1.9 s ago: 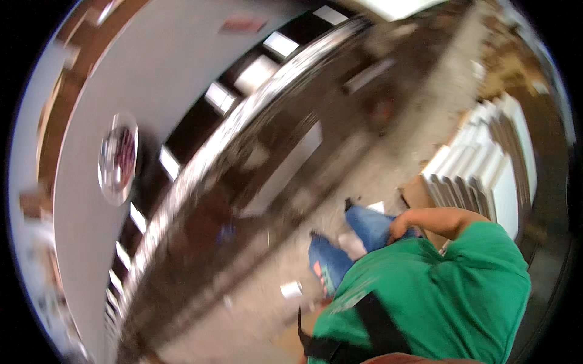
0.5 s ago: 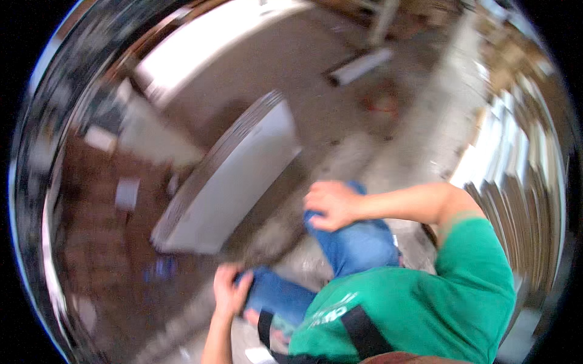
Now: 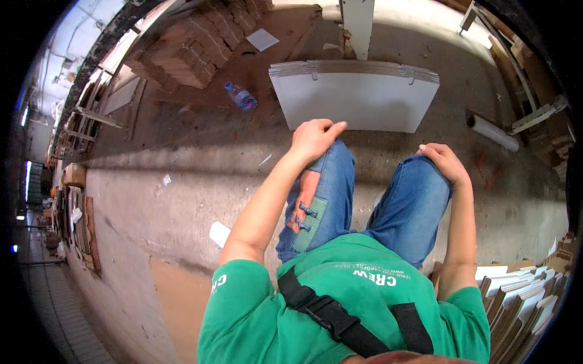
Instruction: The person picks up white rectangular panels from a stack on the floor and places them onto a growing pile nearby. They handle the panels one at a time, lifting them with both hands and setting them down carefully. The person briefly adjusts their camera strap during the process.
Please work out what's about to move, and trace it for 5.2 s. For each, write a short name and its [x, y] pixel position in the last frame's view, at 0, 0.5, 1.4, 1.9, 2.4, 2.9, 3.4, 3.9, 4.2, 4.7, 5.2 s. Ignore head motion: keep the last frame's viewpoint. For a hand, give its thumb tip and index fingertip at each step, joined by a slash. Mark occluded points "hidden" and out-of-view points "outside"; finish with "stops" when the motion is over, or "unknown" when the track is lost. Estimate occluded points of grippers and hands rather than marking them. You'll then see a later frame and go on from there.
stack of white cardboard panels: [353, 96] [353, 96] [340, 90] stops
left hand: [343, 126]/[333, 133] [309, 109]/[309, 116] [280, 84]/[280, 85] [278, 90]/[281, 89] [280, 80]/[275, 87] [281, 82]/[272, 84] [274, 79]/[273, 84] [275, 81]/[273, 82] [274, 82]/[273, 83] [273, 85]/[271, 85] [271, 78]/[271, 86]
right hand: [422, 148]/[420, 156] [390, 159]/[400, 152] [364, 91]/[361, 86] [374, 90]/[368, 80] [372, 95]/[369, 88] [374, 95]/[369, 86] [376, 102]/[370, 93] [379, 103]/[371, 93] [379, 102]/[371, 92] [377, 102]/[370, 93] [379, 103]/[373, 87]

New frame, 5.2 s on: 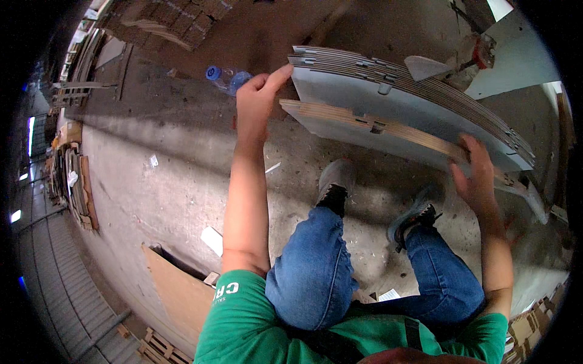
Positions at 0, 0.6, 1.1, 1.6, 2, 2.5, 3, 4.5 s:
left hand: [286, 72]/[285, 83] [299, 75]/[292, 74] [308, 65]/[289, 67] [312, 68]/[305, 70] [306, 80]/[306, 74] [307, 91]/[305, 74] [305, 65]/[303, 69] [283, 67]/[286, 58]

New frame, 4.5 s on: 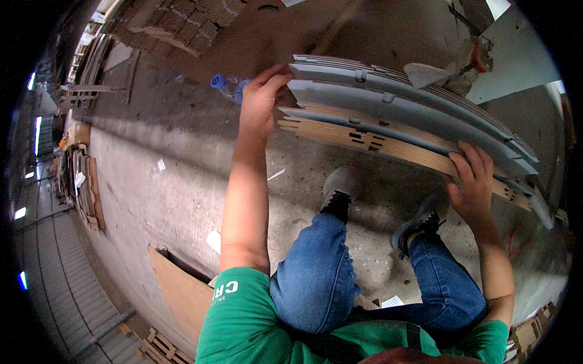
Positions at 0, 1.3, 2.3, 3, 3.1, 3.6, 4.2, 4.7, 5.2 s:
stack of white cardboard panels: [405, 123] [403, 128] [402, 133] [403, 132] [406, 133] [408, 134] [411, 153] [420, 173] [415, 168]
left hand: [287, 76]/[290, 67] [288, 83]/[292, 81] [291, 86]/[292, 86] [312, 65]/[306, 67] [312, 69]/[307, 70] [299, 55]/[294, 64] [296, 78]/[294, 61] [294, 109]/[296, 67] [262, 84]/[279, 93]
right hand: [456, 179]/[454, 156] [454, 178]/[457, 144] [456, 177]/[457, 145] [457, 184]/[454, 145] [456, 183]/[455, 145] [456, 182]/[455, 145] [452, 190]/[449, 165] [445, 195]/[446, 176] [446, 191]/[447, 170]

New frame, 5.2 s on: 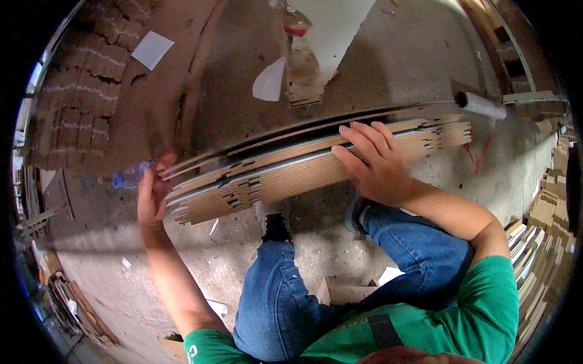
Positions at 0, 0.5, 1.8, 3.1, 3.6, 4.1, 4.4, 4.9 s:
stack of white cardboard panels: [310, 164] [310, 120] [307, 123] [402, 204] outside outside outside outside
left hand: [146, 167]/[165, 165] [150, 167]/[162, 147] [164, 153]/[174, 140] [145, 198]/[163, 189] unknown
right hand: [356, 166]/[339, 149] [446, 101]/[454, 83] [437, 102]/[427, 102] [483, 189]/[472, 186] [507, 329]/[503, 321] outside outside outside

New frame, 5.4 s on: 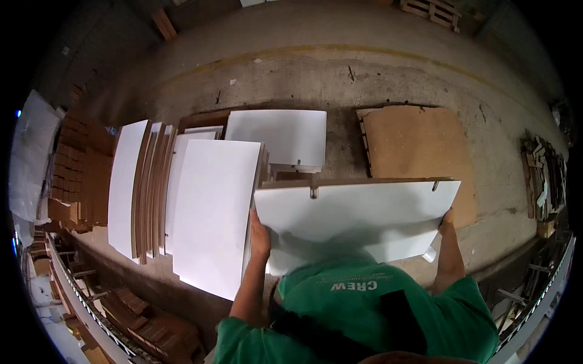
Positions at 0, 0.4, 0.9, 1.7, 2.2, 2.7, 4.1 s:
stack of white cardboard panels: [355, 221] [368, 172] [364, 119] [311, 72] [312, 78] [303, 85] [297, 96]
left hand: [252, 212]/[262, 210] [261, 141]/[269, 148] [275, 108]/[278, 122] [250, 106]/[262, 117] [302, 128]/[304, 135] [324, 147]/[329, 152] [349, 138]/[352, 132]
right hand: [449, 201]/[440, 199] [458, 171]/[450, 169] [431, 103]/[424, 107] [335, 29]/[335, 38] [291, 39]/[297, 46] [250, 44]/[259, 56] [241, 111]/[242, 104]

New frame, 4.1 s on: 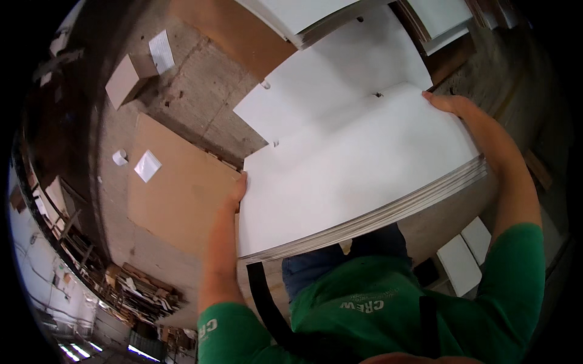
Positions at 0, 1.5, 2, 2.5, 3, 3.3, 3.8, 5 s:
stack of white cardboard panels: [355, 175] [379, 161] [377, 155] [367, 149] [374, 154] [375, 160] [348, 184] [343, 178]
single white cardboard panel: hidden hidden [408, 154] [389, 178] [554, 178] [549, 129] [429, 123] [338, 152]
left hand: [247, 174]/[256, 181] [339, 217]/[312, 178] [336, 209]/[309, 169] [332, 198]/[304, 172] [336, 198]/[306, 171] [331, 202]/[313, 176] [330, 208]/[311, 189] [331, 198]/[312, 174]
right hand: [418, 95]/[424, 107] [468, 139]/[458, 128] [460, 138]/[451, 133] [461, 172]/[452, 164] unknown

